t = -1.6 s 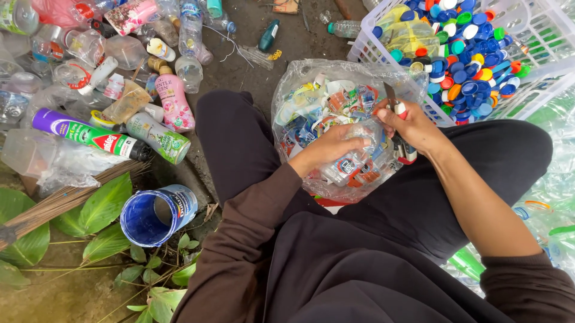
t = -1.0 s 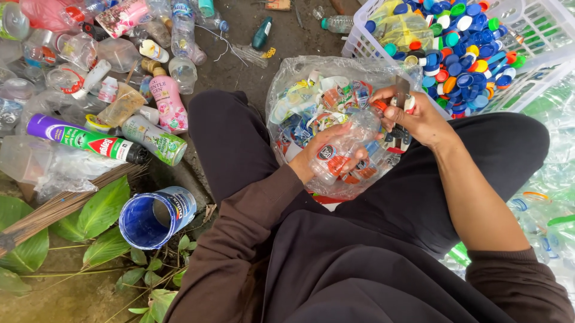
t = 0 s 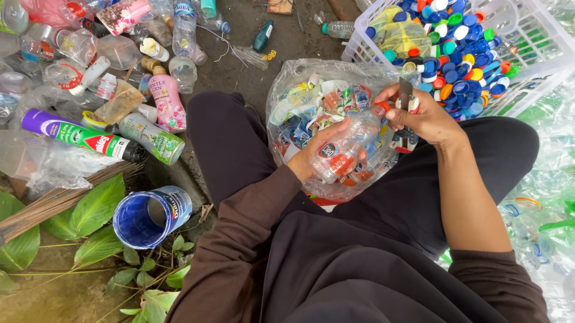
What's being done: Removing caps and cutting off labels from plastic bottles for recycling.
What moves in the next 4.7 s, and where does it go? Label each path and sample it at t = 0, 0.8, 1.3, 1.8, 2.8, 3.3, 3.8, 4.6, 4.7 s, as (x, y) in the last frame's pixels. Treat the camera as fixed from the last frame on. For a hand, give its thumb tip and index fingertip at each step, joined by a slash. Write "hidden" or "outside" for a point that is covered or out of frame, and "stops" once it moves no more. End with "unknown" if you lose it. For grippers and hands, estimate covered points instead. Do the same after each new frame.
knife with red, white and dark handle: (406, 118) (425, 106) (344, 143) (353, 157) (356, 156) (352, 153) (359, 132) (368, 131) (372, 131)
clear plastic tea bottle: (347, 145) (338, 108) (313, 97) (316, 96) (310, 93) (302, 91) (328, 107) (300, 91) (295, 88)
red and white bottle label: (336, 159) (340, 127) (323, 119) (326, 123) (321, 117) (314, 115) (340, 122) (337, 129) (348, 126)
left hand: (346, 114)/(370, 131) (327, 97)/(344, 92) (319, 99)/(310, 84) (323, 99)/(311, 80) (315, 95)/(307, 76) (302, 91)/(295, 77) (356, 127)/(323, 105) (304, 92)/(304, 81) (295, 89)/(292, 77)
right hand: (388, 112)/(383, 99) (446, 83)/(444, 80) (343, 148)/(346, 128) (351, 165)/(355, 149) (353, 164)/(360, 151) (352, 165)/(353, 155) (345, 134)/(354, 141) (357, 136)/(364, 135) (359, 136)/(367, 134)

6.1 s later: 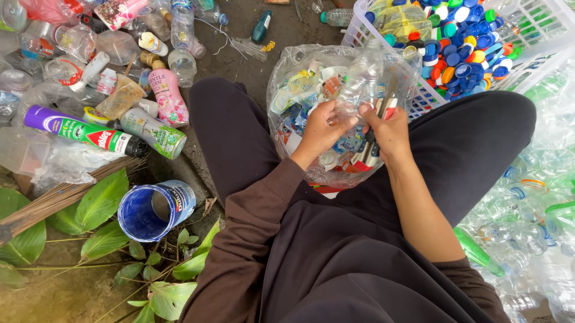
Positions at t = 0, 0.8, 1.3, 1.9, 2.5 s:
knife with red, white and dark handle: (379, 126) (365, 131) (371, 124) (368, 126) (371, 119)
clear plastic tea bottle: (359, 85) (335, 118) (340, 124) (339, 133) (340, 134)
left hand: (357, 120)/(347, 107) (333, 96)/(328, 89) (343, 114)/(337, 112) (347, 116)/(341, 101) (346, 116)/(340, 109)
right hand: (362, 106)/(366, 111) (345, 130)/(350, 113) (351, 121)/(355, 109) (345, 125)/(351, 126) (351, 114)/(357, 120)

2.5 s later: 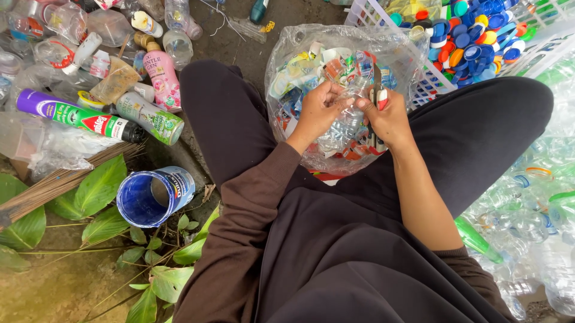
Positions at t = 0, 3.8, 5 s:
knife with red, white and dark handle: (378, 103) (493, 30) (488, 12)
left hand: (352, 100)/(345, 92) outside outside
right hand: (357, 97)/(363, 105) outside outside

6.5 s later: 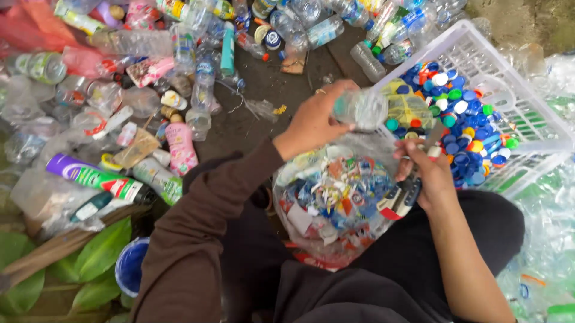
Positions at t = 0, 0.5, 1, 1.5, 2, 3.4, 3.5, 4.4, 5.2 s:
knife with red, white and dark handle: (413, 178) (390, 279) (371, 285) (359, 273) (351, 254) (361, 279) (365, 271) (365, 270) (375, 263)
small ribbed clear water bottle: (362, 109) (359, 288) (341, 266) (338, 261) (338, 258) (341, 260) (344, 262) (346, 265) (352, 274)
teal bottle cap: (341, 106) (365, 221) (334, 213) (336, 211) (340, 210) (342, 214) (346, 216) (348, 218) (353, 225)
clear and green bottle label: hidden hidden hidden hidden hidden hidden hidden (344, 242) (353, 252)
left hand: (352, 131)/(356, 88) (344, 265)/(351, 237) (337, 243)/(329, 225) (331, 237)/(334, 227) (333, 235)/(334, 224) (336, 241)/(334, 226) (338, 243)/(337, 227) (339, 245)/(339, 230) (347, 254)/(342, 234)
right hand: (411, 144)/(401, 144) (365, 266)/(375, 231) (364, 274)/(369, 259) (352, 268)/(357, 258) (348, 261)/(355, 258) (355, 287)/(363, 287) (359, 275)/(368, 277) (360, 275)/(367, 271) (358, 260)/(365, 257)

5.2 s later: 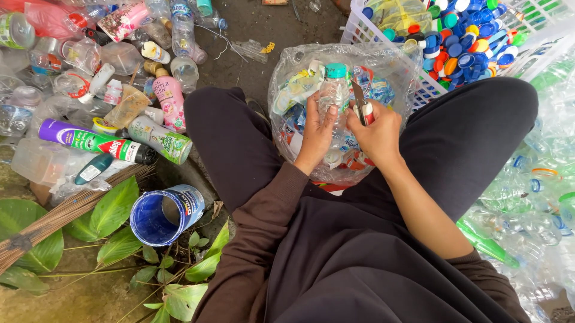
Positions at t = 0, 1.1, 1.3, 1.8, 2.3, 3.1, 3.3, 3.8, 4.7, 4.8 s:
knife with red, white and dark handle: (365, 111) (426, 81) (430, 80) (394, 97) (395, 99) (416, 85) (446, 64) (367, 125) (377, 108) (377, 108)
small ribbed clear water bottle: (335, 103) (351, 128) (327, 101) (344, 104) (347, 111) (351, 122) (353, 115) (340, 94) (342, 114) (347, 117)
teal bottle cap: (335, 71) (379, 101) (342, 70) (370, 80) (376, 80) (386, 81) (426, 41) hidden hidden hidden
clear and green bottle label: (341, 106) (400, 80) (390, 92) hidden hidden hidden hidden hidden hidden hidden
left hand: (335, 108)/(329, 92) (355, 138)/(350, 114) (332, 110)/(321, 95) (345, 123)/(336, 88) (346, 135)/(341, 95) (334, 109)/(366, 116) (338, 106)/(367, 115) (346, 102)/(335, 101) (343, 105)/(340, 103) (347, 108)/(344, 104)
right hand: (347, 112)/(354, 109) (411, 77)/(413, 74) (418, 76)/(419, 76) (375, 82)/(379, 101) (376, 89)/(375, 93) (396, 87)/(388, 68) (426, 59)/(425, 33) (341, 126)/(351, 121) (355, 110)/(360, 103) (358, 107)/(362, 102)

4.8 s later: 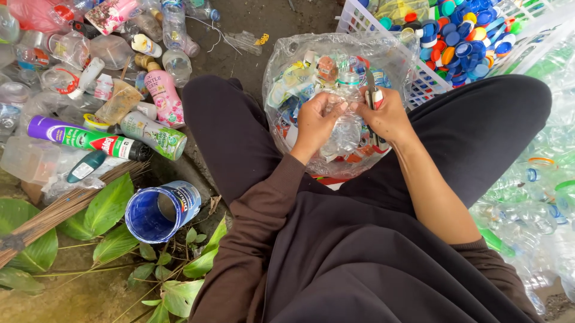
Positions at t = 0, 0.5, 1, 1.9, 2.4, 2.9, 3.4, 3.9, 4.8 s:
knife with red, white and dark handle: (374, 106) (372, 105) (385, 109) (465, 98) (238, 15) (295, 96) (277, 185) (179, 212) (433, 24)
small ribbed clear water bottle: (344, 115) (345, 105) (357, 87) hidden hidden hidden hidden hidden hidden
slim turquoise bottle with white end: (198, 4) (198, 4) (198, 4) (198, 4) (198, 4) (198, 4) (198, 4) (198, 4) outside
left hand: (344, 106)/(340, 102) (344, 113)/(340, 104) (356, 120)/(343, 100) unknown
right hand: (355, 106)/(358, 100) (352, 108)/(358, 113) (362, 109)/(365, 116) (422, 92)/(424, 82) (240, 37)/(251, 25) (264, 104)/(262, 100) (262, 211)/(262, 210) (195, 225)/(190, 213) outside

